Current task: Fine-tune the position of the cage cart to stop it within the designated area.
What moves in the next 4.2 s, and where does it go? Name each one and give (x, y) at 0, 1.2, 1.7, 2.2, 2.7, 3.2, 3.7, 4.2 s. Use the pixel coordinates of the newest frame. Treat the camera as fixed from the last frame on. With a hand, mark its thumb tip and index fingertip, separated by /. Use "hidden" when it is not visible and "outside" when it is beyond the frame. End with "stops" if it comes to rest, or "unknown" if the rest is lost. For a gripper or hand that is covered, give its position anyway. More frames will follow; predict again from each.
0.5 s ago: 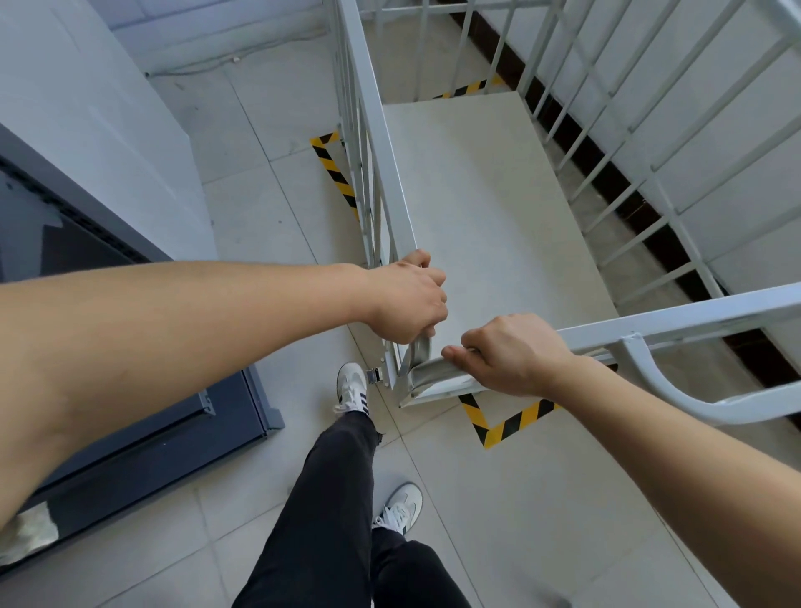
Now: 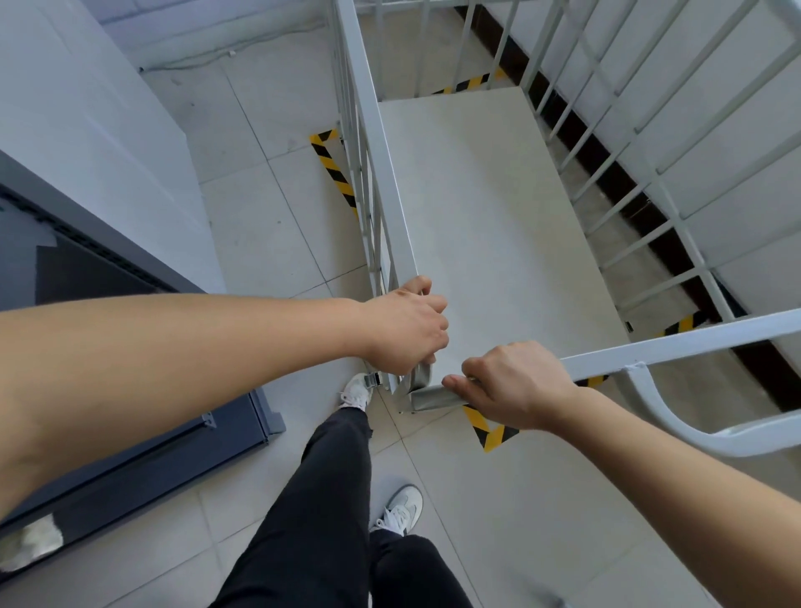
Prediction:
white metal cage cart: (498, 226) (539, 233) (575, 252) (624, 255) (680, 266) (680, 259) (679, 254) (682, 267)
left hand: (440, 350)/(420, 348) (429, 344)/(416, 350) (531, 343)/(519, 359) (647, 349)/(599, 360) (660, 344)/(606, 363) (655, 342)/(590, 354) (655, 343)/(588, 358) (648, 344)/(579, 341)
right hand: (444, 372)/(495, 384) (463, 368)/(487, 375) (634, 341)/(624, 340) (730, 342)/(715, 307) (755, 326)/(747, 315) (753, 324)/(747, 314) (754, 325)/(746, 313) (769, 344)/(755, 293)

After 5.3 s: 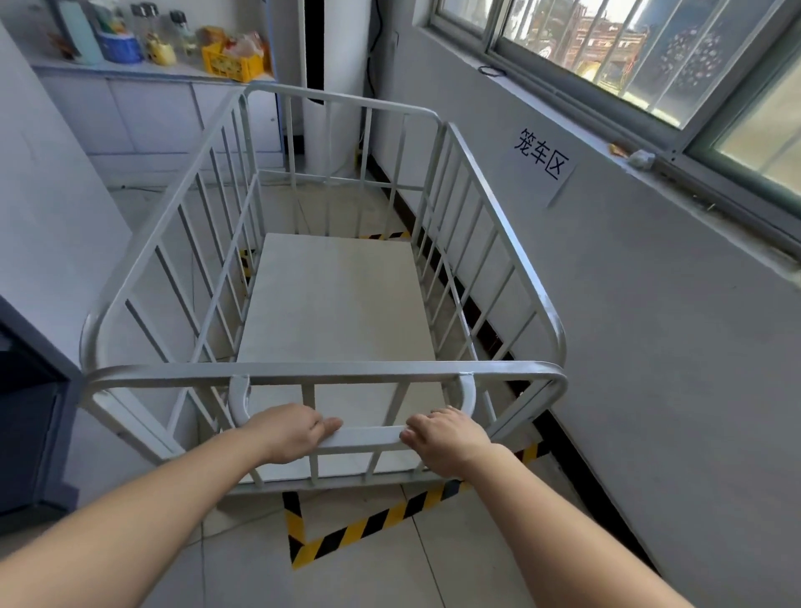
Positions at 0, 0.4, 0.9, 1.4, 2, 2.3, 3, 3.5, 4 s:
white metal cage cart: (335, 320) (374, 327) (381, 316) (391, 314) (447, 299) (472, 295) (502, 293) (494, 294) (487, 300)
left hand: (342, 419)/(318, 447) (363, 431)/(315, 453) (364, 428)/(319, 458) (371, 427)/(330, 450) (469, 404)/(431, 438) (506, 397)/(471, 430) (551, 384)/(529, 412) (551, 386)/(515, 424) (512, 375)/(498, 384)
right hand: (401, 427)/(411, 430) (407, 427)/(418, 436) (403, 427)/(415, 438) (408, 431)/(425, 442) (497, 406)/(500, 412) (531, 392)/(525, 398) (572, 380)/(568, 386) (570, 379)/(570, 387) (572, 370)/(563, 369)

